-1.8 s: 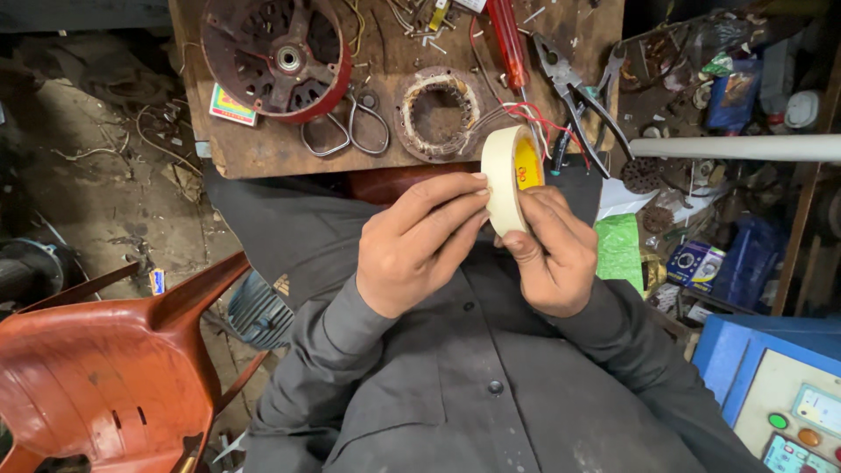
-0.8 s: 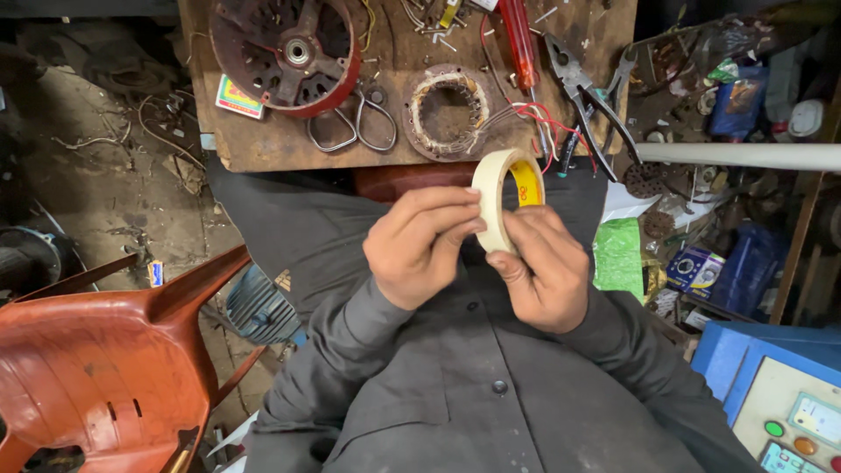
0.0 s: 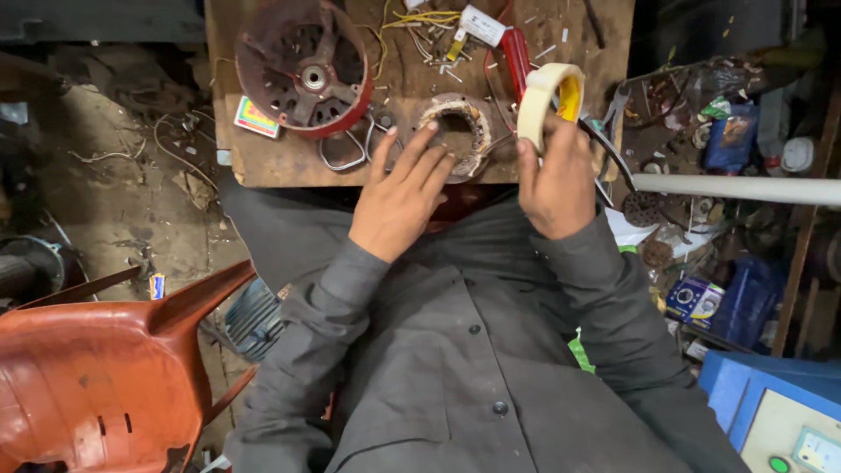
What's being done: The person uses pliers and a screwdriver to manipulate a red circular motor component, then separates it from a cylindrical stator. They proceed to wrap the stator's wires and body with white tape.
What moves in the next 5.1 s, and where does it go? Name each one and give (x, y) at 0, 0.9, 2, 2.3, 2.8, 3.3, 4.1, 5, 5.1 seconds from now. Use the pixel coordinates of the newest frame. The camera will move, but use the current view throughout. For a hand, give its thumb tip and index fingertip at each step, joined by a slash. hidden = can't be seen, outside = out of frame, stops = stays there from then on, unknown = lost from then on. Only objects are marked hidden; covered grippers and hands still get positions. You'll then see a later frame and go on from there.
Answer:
roll of white masking tape with yellow core: (551, 108) (583, 181) (580, 164) (668, 178) (530, 156) (525, 93) (505, 88) (532, 104) (532, 101)
cylindrical motor stator with red and white wires: (453, 137) (463, 149) (466, 152) (469, 152) (464, 157) (464, 157) (464, 157) (472, 152) (472, 151)
left hand: (441, 199)/(449, 154) (450, 188)/(461, 160) (438, 182)/(458, 166) (444, 185)/(461, 162) (470, 181)/(466, 131) (466, 113)/(457, 101) (452, 115)/(447, 107) (448, 115)/(452, 98) (447, 114)/(454, 90)
right hand: (527, 143)/(543, 124) (543, 212)/(578, 184) (554, 197)/(579, 171) (615, 207)/(659, 189) (498, 217)/(515, 183) (517, 147)/(515, 117) (505, 141)/(498, 110) (551, 148)/(544, 128) (551, 148)/(541, 127)

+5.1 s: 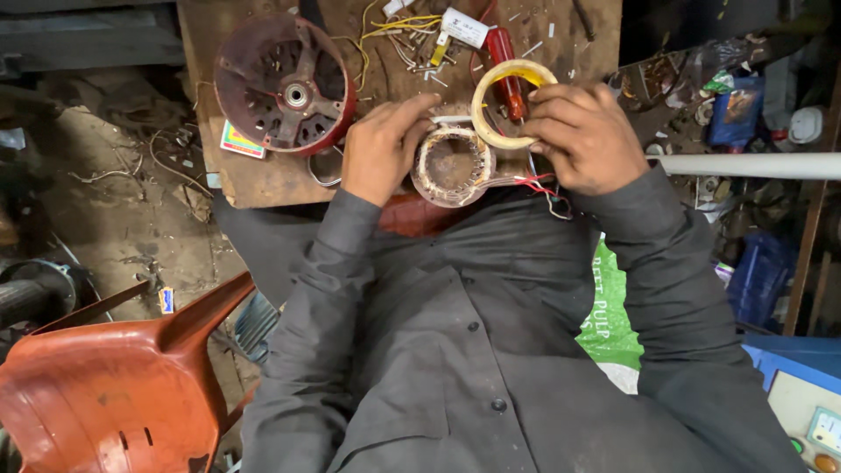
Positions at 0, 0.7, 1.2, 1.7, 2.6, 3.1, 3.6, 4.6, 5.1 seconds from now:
roll of white masking tape with yellow core: (515, 104) (529, 127) (530, 126) (525, 103) (539, 142) (543, 136) (537, 141) (541, 165) (532, 144)
left hand: (428, 123)/(433, 99) (428, 138)/(433, 122) (453, 130)/(456, 115) (451, 133)/(436, 118) (537, 234)/(520, 190) (556, 216)/(569, 209) (555, 204)/(565, 160) (475, 136)/(481, 122) (450, 132)/(448, 112)
right hand: (538, 151)/(526, 130) (565, 167)/(544, 150) (537, 178)/(525, 148) (580, 145)/(542, 119) (583, 177)/(553, 158) (584, 173)/(554, 154) (582, 179)/(553, 164) (538, 207)/(540, 190) (512, 194)/(523, 161)

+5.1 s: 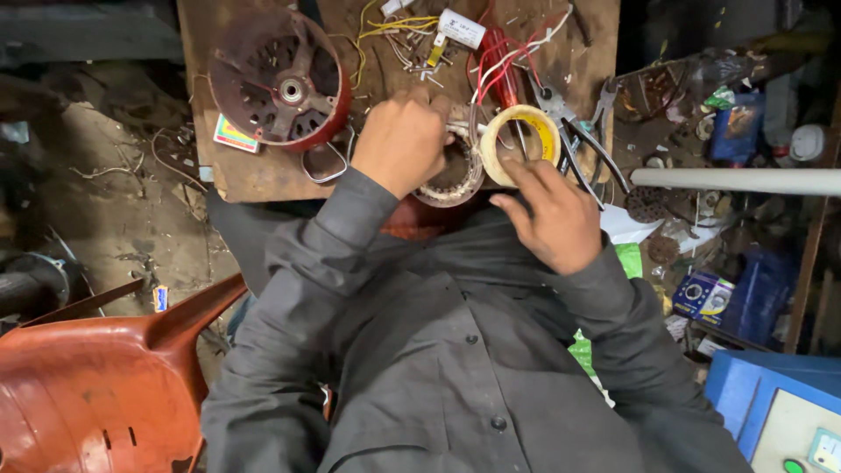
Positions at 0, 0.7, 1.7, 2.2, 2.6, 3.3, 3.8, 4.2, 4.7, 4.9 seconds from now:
roll of white masking tape with yellow core: (520, 146) (494, 217) (543, 138) (542, 132) (516, 230) (499, 226) (503, 231) (520, 222) (542, 155) (536, 194)
cylindrical motor stator with red and white wires: (445, 167) (450, 163) (468, 177) (463, 161) (463, 158) (466, 170) (472, 165) (461, 164) stops
left hand: (441, 134)/(439, 114) (452, 136)/(459, 108) (468, 137)/(470, 125) (446, 127)/(443, 115) (448, 127)/(444, 116) (505, 174)/(507, 163) (515, 166)/(515, 163) (494, 148)/(486, 145) (455, 132)/(469, 117) (457, 131)/(475, 113)
right hand: (500, 196)/(511, 163) (487, 263)/(482, 240) (535, 188)/(539, 151) (558, 171)/(548, 156) (541, 270)/(525, 252) (504, 269)/(498, 252) (493, 275)/(505, 256) (516, 266)/(522, 244) (528, 198)/(533, 184) (528, 230)/(531, 218)

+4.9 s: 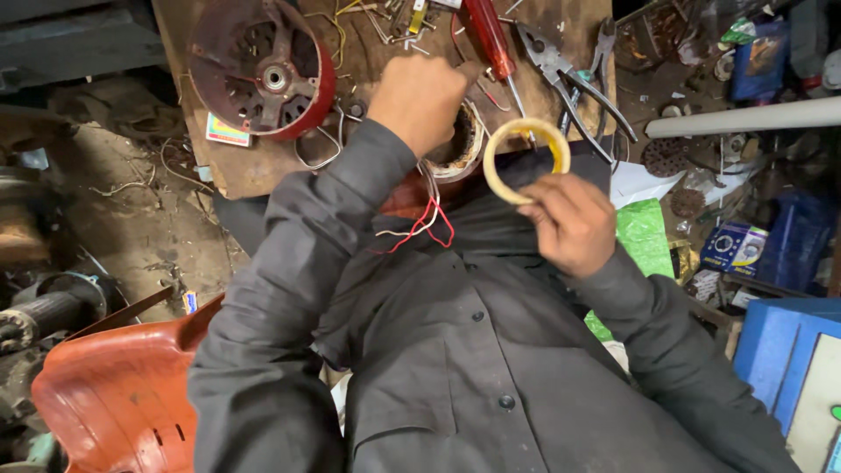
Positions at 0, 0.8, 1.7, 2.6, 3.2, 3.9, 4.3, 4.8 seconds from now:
roll of white masking tape with yellow core: (527, 162) (511, 164) (541, 55) (528, 44) stops
cylindrical motor stator with red and white wires: (445, 139) (440, 144) (430, 140) (428, 141) (428, 141) (434, 144) stops
left hand: (441, 105)/(457, 83) (473, 125)/(476, 120) (458, 131)/(473, 127) (433, 153)/(421, 104) (415, 96)/(417, 83) (420, 117)/(423, 75) (420, 117)/(423, 77) (426, 125)/(406, 78)
right hand: (524, 201)/(525, 188) (495, 160)/(499, 125) (573, 43)/(582, 20) (442, 139)/(438, 93) (433, 89)/(428, 74) (433, 111)/(430, 88) (435, 102)/(435, 83) (478, 139)/(474, 106)

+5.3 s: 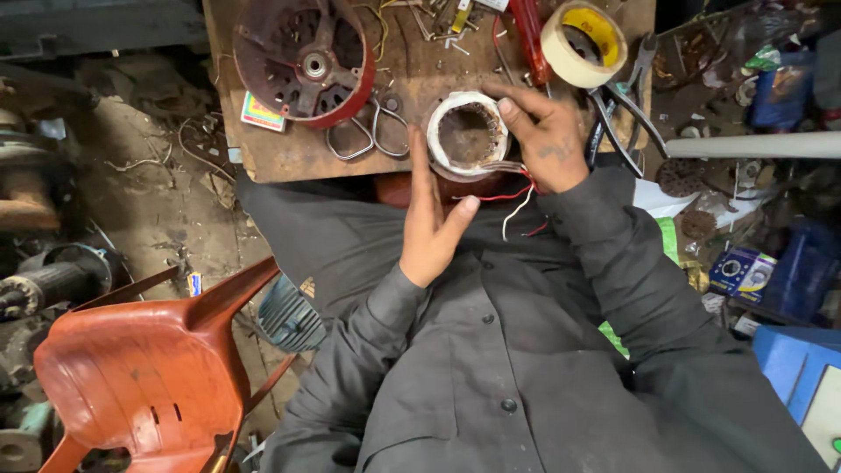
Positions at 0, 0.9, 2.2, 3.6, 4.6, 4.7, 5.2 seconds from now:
cylindrical motor stator with red and white wires: (468, 135) (475, 129) (469, 135) (475, 140) (480, 149) stops
left hand: (476, 199)/(413, 129) (476, 96)/(483, 77) (460, 100)/(473, 78) (454, 135)/(437, 105) (474, 117)/(477, 102) (471, 118)/(478, 99) (470, 127)/(478, 99)
right hand: (499, 102)/(488, 87) (496, 119)/(489, 91) (476, 114)/(475, 94) (520, 78)/(507, 54) (493, 114)/(495, 86) (492, 120)/(496, 89) (499, 122)/(504, 111)

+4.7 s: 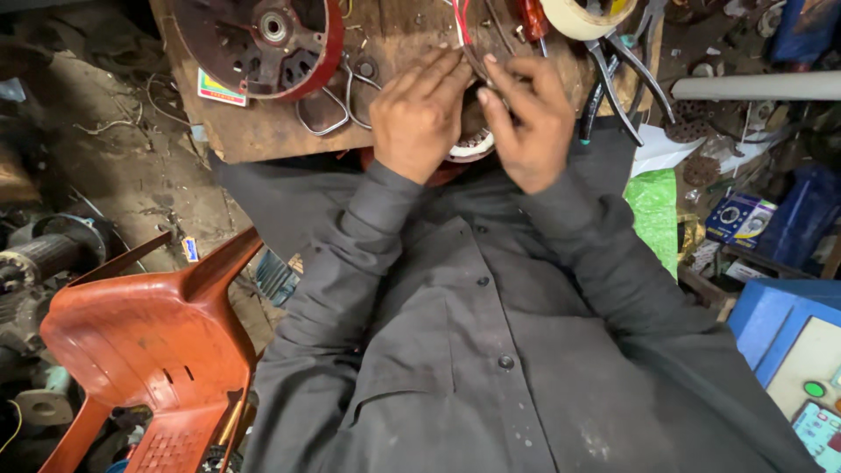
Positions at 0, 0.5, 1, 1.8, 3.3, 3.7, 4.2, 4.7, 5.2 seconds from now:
cylindrical motor stator with red and white wires: (469, 117) (472, 119) (466, 117) (474, 126) (474, 207) (475, 194) (488, 178) (487, 176) (496, 180)
left hand: (459, 83)/(466, 62) (457, 94)/(466, 61) (446, 94)/(463, 57) (461, 108)/(451, 84) (503, 195)/(517, 163) (508, 184)/(525, 142) (507, 153)/(550, 119) (510, 144)/(523, 102) (515, 144)/(511, 86)
right hand: (481, 88)/(486, 52) (489, 90)/(495, 78) (491, 93)/(495, 70) (573, 147)/(573, 123) (501, 189)/(520, 164) (497, 178)/(528, 140) (466, 254)/(485, 221) (474, 251)/(518, 219) (481, 274)/(532, 228)

